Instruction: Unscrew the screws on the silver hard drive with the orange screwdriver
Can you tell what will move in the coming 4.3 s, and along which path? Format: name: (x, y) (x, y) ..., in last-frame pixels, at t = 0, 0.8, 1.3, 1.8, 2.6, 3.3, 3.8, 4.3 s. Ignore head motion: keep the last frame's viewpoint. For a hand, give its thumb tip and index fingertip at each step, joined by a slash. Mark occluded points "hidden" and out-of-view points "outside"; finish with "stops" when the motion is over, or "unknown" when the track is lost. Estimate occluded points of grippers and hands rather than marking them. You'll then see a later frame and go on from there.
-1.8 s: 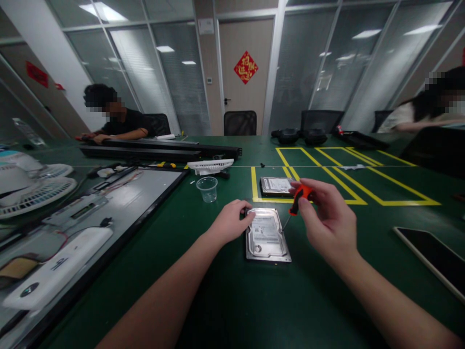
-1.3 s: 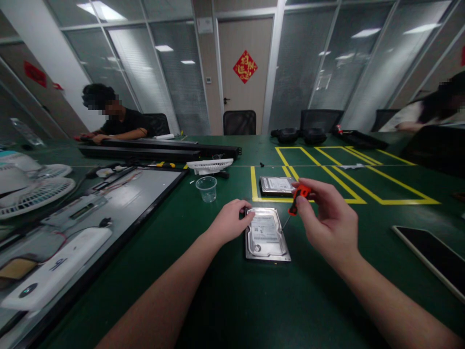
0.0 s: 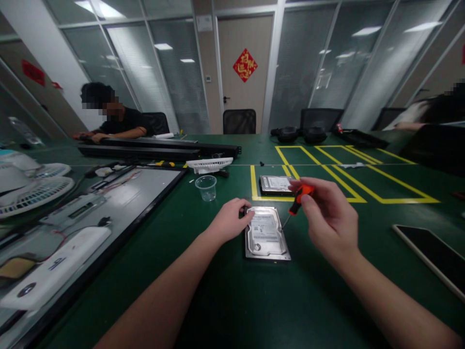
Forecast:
right hand: (301, 197)/(299, 180) (291, 200)/(297, 182) (298, 198)/(297, 180) (301, 197)/(298, 175) (293, 199)/(297, 181) (294, 199)/(298, 182) (293, 200)/(297, 183) (298, 198)/(297, 181)

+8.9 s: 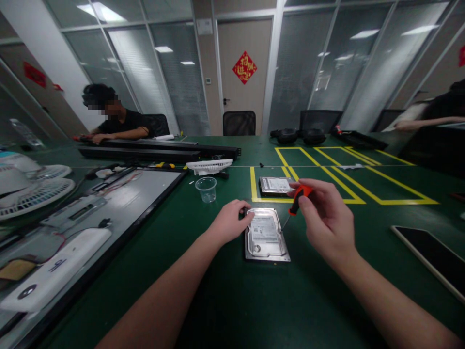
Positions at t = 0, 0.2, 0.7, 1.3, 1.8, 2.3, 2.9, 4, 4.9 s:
right hand: (299, 199)/(298, 182) (290, 202)/(296, 183) (297, 201)/(298, 183) (294, 201)/(296, 183) (289, 204)/(298, 184) (296, 200)/(296, 183) (299, 199)/(299, 183) (301, 199)/(299, 181) (292, 202)/(296, 184)

